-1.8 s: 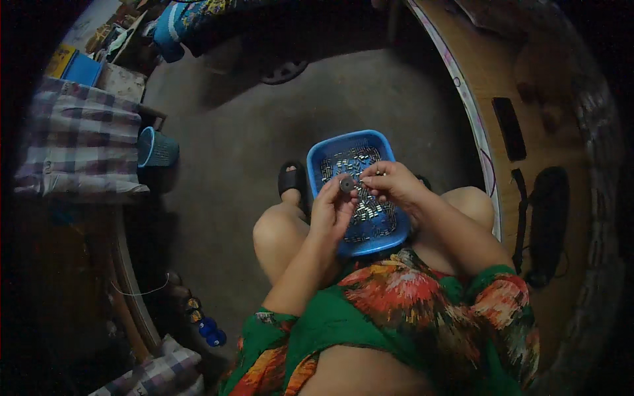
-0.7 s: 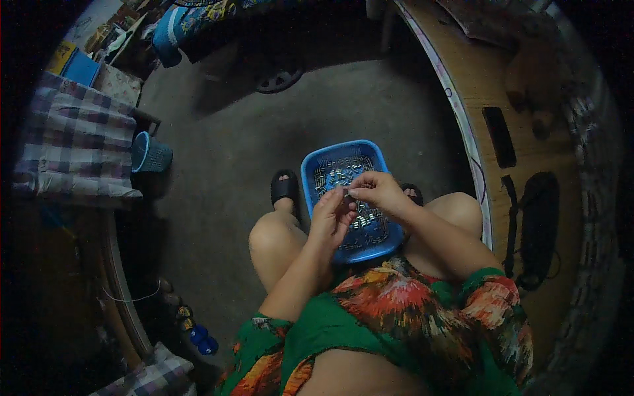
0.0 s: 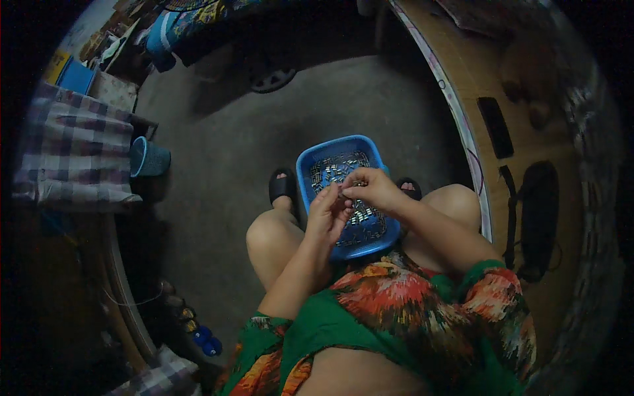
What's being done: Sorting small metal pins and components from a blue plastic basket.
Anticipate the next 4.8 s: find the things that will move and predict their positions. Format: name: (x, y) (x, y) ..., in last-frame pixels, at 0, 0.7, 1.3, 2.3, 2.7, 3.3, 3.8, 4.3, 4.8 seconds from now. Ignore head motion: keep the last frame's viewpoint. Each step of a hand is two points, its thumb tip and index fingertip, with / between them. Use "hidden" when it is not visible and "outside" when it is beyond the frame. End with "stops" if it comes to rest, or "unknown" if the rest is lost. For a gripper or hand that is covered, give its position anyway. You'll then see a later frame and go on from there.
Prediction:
right hand: (345, 191)/(343, 185) (352, 183)/(347, 184) (350, 184)/(347, 184) (344, 193)/(344, 189) (344, 194)/(344, 190) (344, 192)/(344, 188) (352, 181)/(345, 186) stops

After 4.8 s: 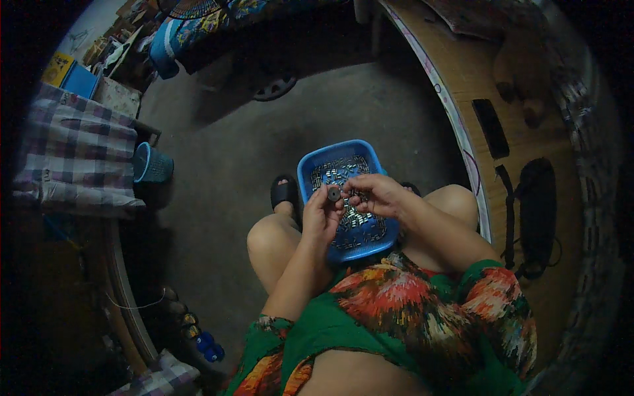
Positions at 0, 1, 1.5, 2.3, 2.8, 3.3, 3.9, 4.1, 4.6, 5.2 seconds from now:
right hand: (352, 179)/(347, 187) (351, 184)/(346, 184) (347, 186)/(347, 189) (343, 190)/(344, 190) (350, 185)/(346, 186) (348, 189)/(343, 189) (344, 190)/(345, 189) (345, 192)/(346, 190) (346, 188)/(345, 189) (351, 188)/(341, 183)

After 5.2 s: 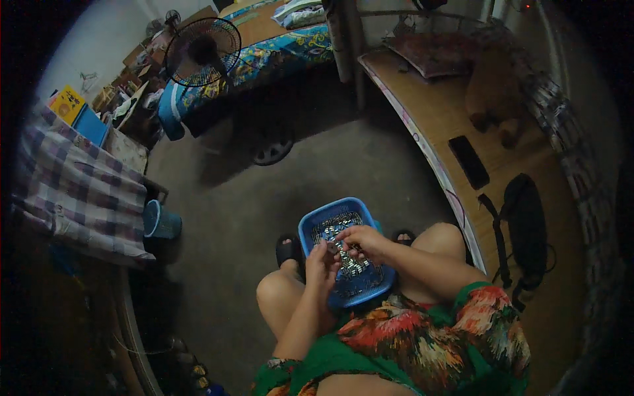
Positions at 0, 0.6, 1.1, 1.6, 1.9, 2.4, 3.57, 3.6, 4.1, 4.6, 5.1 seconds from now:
left hand: (321, 240)/(331, 244) (326, 242)/(332, 248) (329, 242)/(336, 245) (330, 244)/(336, 247) (332, 246)/(337, 246) (328, 243)/(336, 245) (327, 243)/(334, 246) (327, 242)/(334, 246) (328, 243)/(336, 245) (330, 241)/(335, 244) (331, 247)/(339, 250)
right hand: (346, 241)/(338, 238) (341, 245)/(340, 245) (341, 248)/(341, 246) (340, 249)/(340, 246) (341, 250)/(341, 245) (340, 246)/(342, 245) (343, 245)/(342, 244) (343, 245)/(341, 244) (342, 248)/(343, 247) (342, 247)/(342, 243) (344, 250)/(346, 250)

